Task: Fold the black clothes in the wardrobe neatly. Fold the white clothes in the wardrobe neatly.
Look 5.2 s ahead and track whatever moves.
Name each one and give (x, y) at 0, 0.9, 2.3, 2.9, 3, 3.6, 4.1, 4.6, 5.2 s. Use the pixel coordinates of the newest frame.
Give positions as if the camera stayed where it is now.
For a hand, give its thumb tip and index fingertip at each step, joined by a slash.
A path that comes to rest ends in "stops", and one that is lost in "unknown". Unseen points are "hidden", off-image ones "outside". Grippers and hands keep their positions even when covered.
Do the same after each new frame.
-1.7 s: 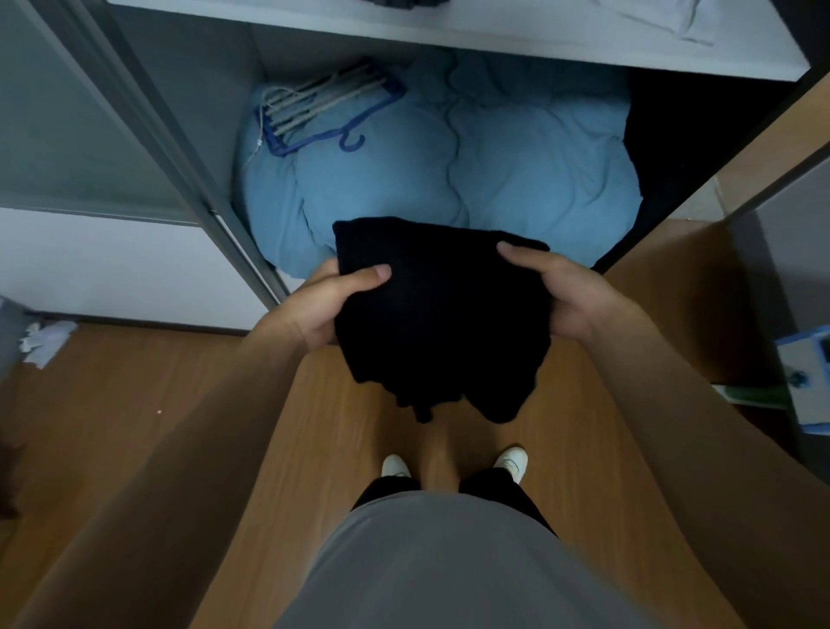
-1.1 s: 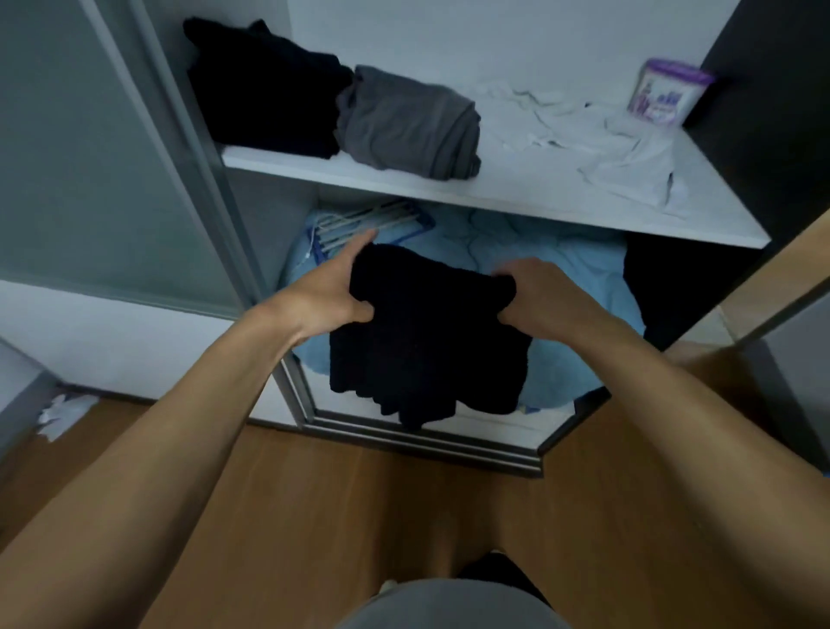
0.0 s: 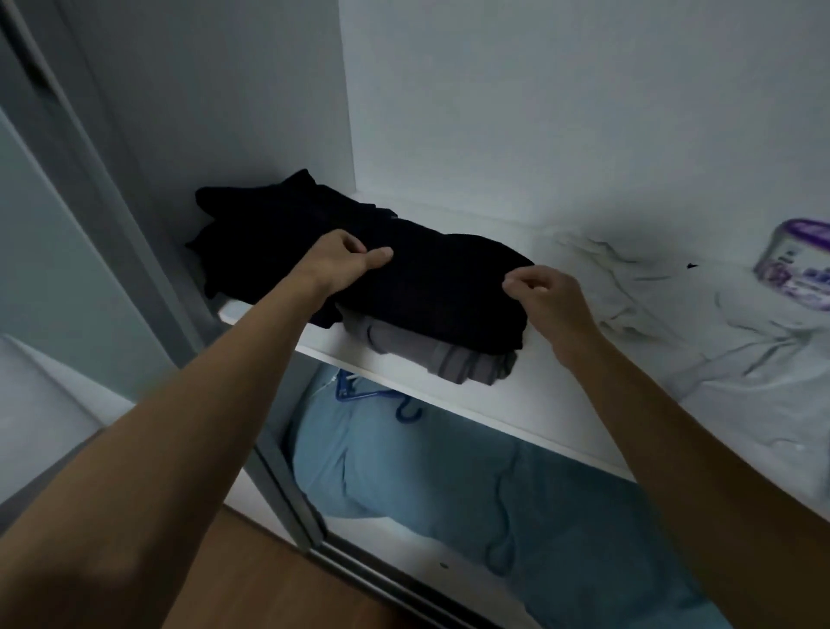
white T-shirt with black lettering: (713, 350) (713, 350) outside outside outside outside outside outside outside
left hand: (387, 248)/(370, 256) (513, 246)/(516, 234) (666, 620)/(686, 573) outside outside (441, 554)/(480, 606) outside/(471, 623) (372, 602)/(374, 596) (340, 552)/(356, 554)
right hand: (510, 289)/(502, 283) (626, 286)/(622, 276) outside outside outside outside outside outside outside

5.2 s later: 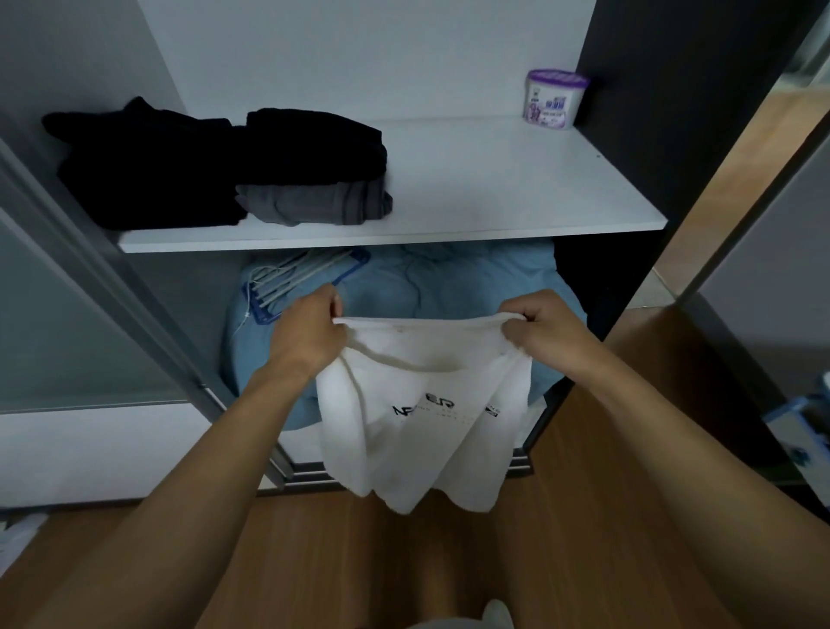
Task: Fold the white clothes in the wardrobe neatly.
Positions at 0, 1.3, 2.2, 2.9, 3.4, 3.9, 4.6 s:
white T-shirt with black lettering: (425, 402) (412, 447) (421, 436) (416, 463) (418, 460) (429, 478) (439, 462)
left hand: (325, 326)/(336, 319) (347, 448)/(344, 425) (361, 380)/(354, 424) (411, 389)/(413, 396) (425, 384)/(414, 384) (412, 402)/(395, 400) (384, 453)/(382, 440)
right hand: (509, 329)/(524, 344) (492, 366)/(513, 388) (485, 362)/(500, 396) (431, 435)/(397, 411) (421, 379)/(433, 373) (432, 401)/(423, 392) (433, 390)/(427, 391)

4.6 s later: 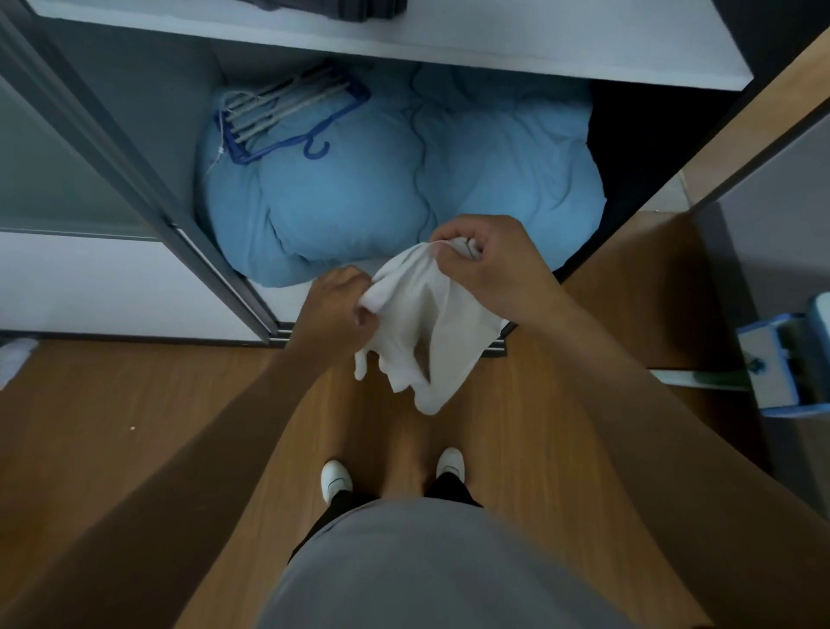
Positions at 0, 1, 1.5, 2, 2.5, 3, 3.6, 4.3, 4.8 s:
white T-shirt with black lettering: (428, 324) (394, 342) (421, 354) (431, 367) (450, 345) (417, 337) (415, 341) (418, 341) (413, 368)
left hand: (370, 311)/(368, 299) (329, 301)/(335, 300) (352, 302)/(354, 297) (380, 297)/(409, 293) (431, 354)/(431, 335) (389, 274)/(397, 283) (398, 292)/(410, 298) (371, 278)/(353, 264) (388, 366)/(389, 319)
right hand: (434, 243)/(426, 245) (463, 282)/(441, 292) (414, 333)/(423, 338) (436, 315)/(402, 299) (461, 250)/(444, 254) (494, 290)/(466, 315) (439, 294)/(444, 298) (479, 294)/(490, 270) (452, 328)/(449, 319)

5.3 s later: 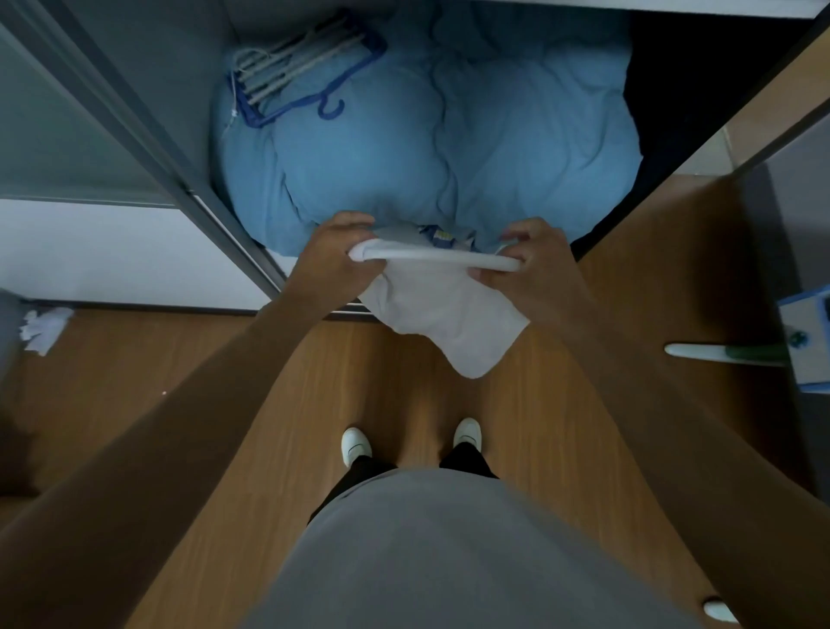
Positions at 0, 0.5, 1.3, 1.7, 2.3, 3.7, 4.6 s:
white T-shirt with black lettering: (444, 298) (436, 306) (366, 228) (226, 149) outside outside outside
left hand: (377, 261)/(380, 247) (379, 218)/(379, 228) (291, 194)/(298, 174) (222, 136)/(222, 42) outside outside outside
right hand: (468, 269)/(486, 262) (499, 258)/(483, 259) (451, 170)/(456, 186) (362, 170)/(368, 132) outside outside outside

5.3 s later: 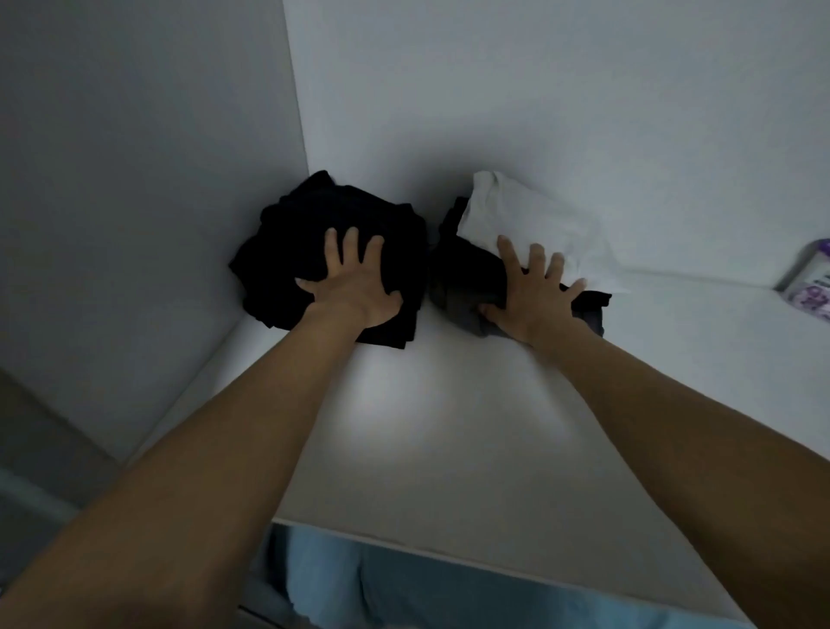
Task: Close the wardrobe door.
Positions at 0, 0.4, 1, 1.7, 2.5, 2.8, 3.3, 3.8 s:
black folded garment: (486, 272) (509, 283) outside outside hidden hidden hidden hidden
white T-shirt with black lettering: (538, 233) (566, 244) (553, 328) (553, 328) hidden hidden hidden hidden
gray folded garment: (486, 318) (495, 319) (530, 497) (530, 497) hidden hidden hidden hidden
sliding wardrobe door with frosted glass: outside outside (112, 398) (209, 431) (593, 591) (757, 628) outside outside
left hand: (399, 294)/(375, 236) (391, 373)/(373, 313) outside/(79, 578) (420, 582)/(380, 596) outside outside outside outside
right hand: (478, 308)/(505, 237) (499, 297)/(501, 262) outside/(32, 361) (455, 467)/(357, 533) outside outside outside outside

